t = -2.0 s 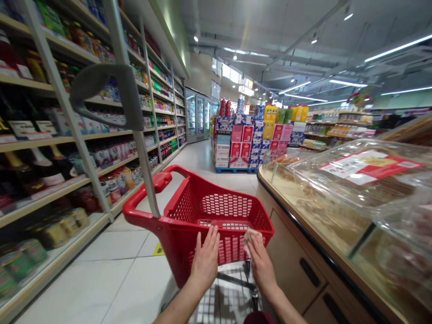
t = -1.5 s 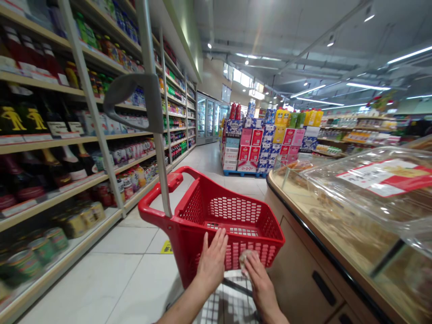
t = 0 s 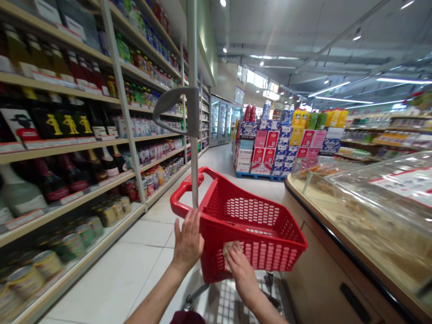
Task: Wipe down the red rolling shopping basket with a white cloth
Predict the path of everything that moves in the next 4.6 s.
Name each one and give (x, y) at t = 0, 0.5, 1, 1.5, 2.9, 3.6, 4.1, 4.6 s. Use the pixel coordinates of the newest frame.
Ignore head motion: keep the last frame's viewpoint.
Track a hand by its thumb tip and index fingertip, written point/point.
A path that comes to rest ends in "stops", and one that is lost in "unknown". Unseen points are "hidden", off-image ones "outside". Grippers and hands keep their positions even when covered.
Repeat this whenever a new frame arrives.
red rolling shopping basket: (242, 227) (239, 227) (238, 226) (239, 224) (245, 216) (245, 216) (242, 212) (237, 210)
white cloth: (230, 250) (211, 238) (201, 208) (225, 220) (227, 218) (267, 221) (244, 210) (238, 207)
left hand: (198, 232)/(200, 211) (185, 227)/(192, 207) (183, 229)/(191, 207) (189, 227)/(192, 205) (209, 222)/(209, 213) (230, 209)/(231, 200) (234, 213)/(233, 201) (232, 208)/(234, 196)
right hand: (231, 255)/(223, 244) (213, 247)/(207, 235) (202, 230)/(197, 216) (234, 233)/(225, 217) (231, 235)/(227, 219) (275, 234)/(264, 219) (259, 223)/(250, 208) (237, 226)/(236, 200)

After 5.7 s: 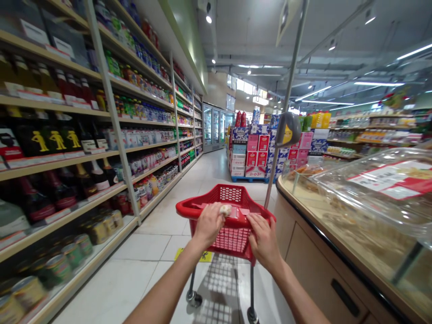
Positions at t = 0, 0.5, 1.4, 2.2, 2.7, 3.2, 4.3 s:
white cloth: (225, 210) (240, 212) (222, 203) (240, 211) (213, 204) (215, 208) (206, 203)
left hand: (212, 211)/(216, 203) (232, 214)/(235, 208) (229, 209)/(231, 208) (236, 214)/(239, 211) (222, 211)/(225, 206) (212, 212)/(215, 205) (211, 209)/(213, 205)
right hand: (255, 232)/(246, 216) (259, 235)/(250, 219) (274, 224)/(270, 210) (268, 229)/(273, 210) (267, 227)/(270, 210) (260, 228)/(260, 212) (267, 234)/(266, 217)

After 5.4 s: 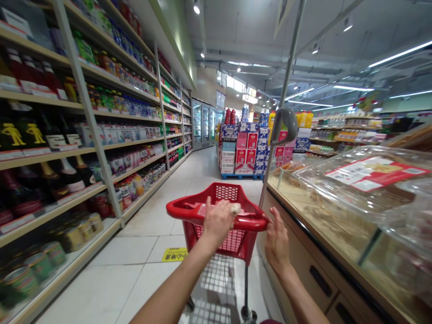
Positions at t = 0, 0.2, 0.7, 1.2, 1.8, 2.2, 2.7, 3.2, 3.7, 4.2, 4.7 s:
white cloth: (235, 209) (238, 214) (242, 221) (215, 210) (209, 205) (207, 205) (243, 220) (218, 216) (241, 211) (256, 210) (243, 215)
left hand: (233, 213)/(236, 208) (232, 214)/(235, 210) (228, 218)/(232, 212) (211, 214)/(214, 208) (209, 210)/(212, 206) (207, 209)/(210, 206) (233, 219)/(238, 213) (214, 213)/(212, 197) (206, 219)/(209, 209) (199, 220)/(201, 210) (197, 226)/(199, 214)
right hand: (270, 224)/(272, 208) (262, 227)/(265, 211) (263, 229)/(265, 213) (265, 233)/(266, 216) (264, 233)/(263, 216) (264, 234)/(262, 217) (264, 234)/(263, 218) (227, 221)/(225, 209) (247, 222)/(240, 213) (258, 215)/(253, 211) (253, 227)/(245, 217)

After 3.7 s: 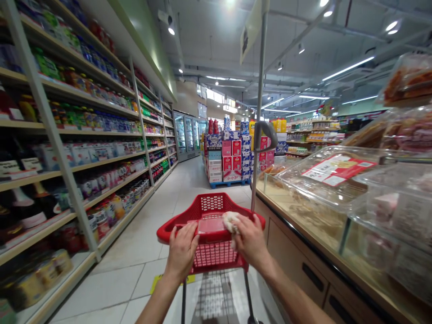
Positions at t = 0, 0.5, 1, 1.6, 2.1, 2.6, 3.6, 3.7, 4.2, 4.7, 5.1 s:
red rolling shopping basket: (212, 229) (207, 233) (206, 236) (207, 236) (211, 235) (210, 235) (217, 231) (212, 232) (208, 239) (207, 247) (211, 246)
white cloth: (231, 221) (245, 218) (233, 225) (246, 221) (242, 225) (253, 221) (235, 225) (233, 231) (253, 227) (267, 223) (266, 221)
left hand: (197, 236)/(198, 224) (189, 238)/(191, 227) (187, 246)/(189, 232) (192, 245)/(193, 231) (200, 243)/(200, 230) (201, 241)/(201, 227) (232, 253)/(227, 229) (229, 254)/(221, 230) (218, 248)/(212, 236) (218, 252)/(214, 242) (224, 261)/(220, 243)
right hand: (238, 232)/(231, 223) (248, 222)/(243, 219) (244, 236)/(236, 227) (248, 234)/(240, 227) (245, 231)/(239, 222) (256, 231)/(252, 224) (244, 236)/(235, 226) (242, 244)/(232, 232) (264, 240)/(255, 230) (264, 236)/(258, 225) (265, 236)/(257, 226)

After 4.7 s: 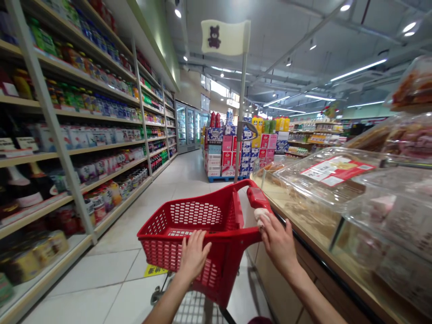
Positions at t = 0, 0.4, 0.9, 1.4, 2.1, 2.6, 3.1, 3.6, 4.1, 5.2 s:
red rolling shopping basket: (201, 236) (205, 235) (206, 236) (205, 237) (206, 237) (204, 236) (207, 236) (207, 237) (209, 237) (213, 237)
white cloth: (261, 216) (260, 215) (266, 218) (263, 225) (266, 220) (255, 224) (243, 232) (248, 228) (262, 224) (238, 271)
left hand: (212, 241)/(208, 231) (216, 249)/(214, 233) (210, 260)/(211, 236) (215, 259)/(215, 236) (214, 261)/(216, 238) (218, 263)/(219, 237) (213, 267)/(218, 240) (207, 269)/(214, 243) (210, 269)/(215, 243) (195, 273)/(199, 245)
right hand: (257, 229)/(252, 218) (258, 228)/(251, 218) (267, 236)/(261, 227) (262, 234)/(259, 223) (267, 230)/(263, 218) (260, 229)/(252, 222) (255, 234)/(247, 228) (253, 234)/(245, 228) (257, 234)/(250, 226) (243, 274)/(234, 263)

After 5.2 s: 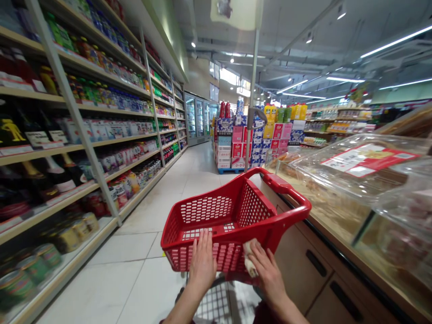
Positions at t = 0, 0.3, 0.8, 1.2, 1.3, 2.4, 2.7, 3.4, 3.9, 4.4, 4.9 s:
white cloth: (250, 257) (239, 257) (216, 256) (185, 259) (179, 253) (202, 250) (216, 261) (232, 251) (250, 232) (261, 246) (279, 226)
left hand: (208, 255)/(211, 230) (203, 257)/(206, 232) (187, 264)/(189, 238) (162, 273)/(170, 245) (161, 274)/(168, 245) (177, 258)/(185, 235) (187, 259)/(197, 234) (206, 252)/(213, 230) (216, 250)/(225, 227) (230, 251)/(240, 226) (239, 249)/(246, 224)
right hand: (255, 260)/(246, 250) (244, 257)/(235, 248) (218, 264)/(211, 254) (187, 270)/(180, 260) (180, 270)/(175, 260) (202, 266)/(197, 253) (215, 266)/(210, 255) (233, 255)/(226, 246) (254, 250)/(244, 238) (267, 248)/(258, 237) (287, 237)/(278, 225)

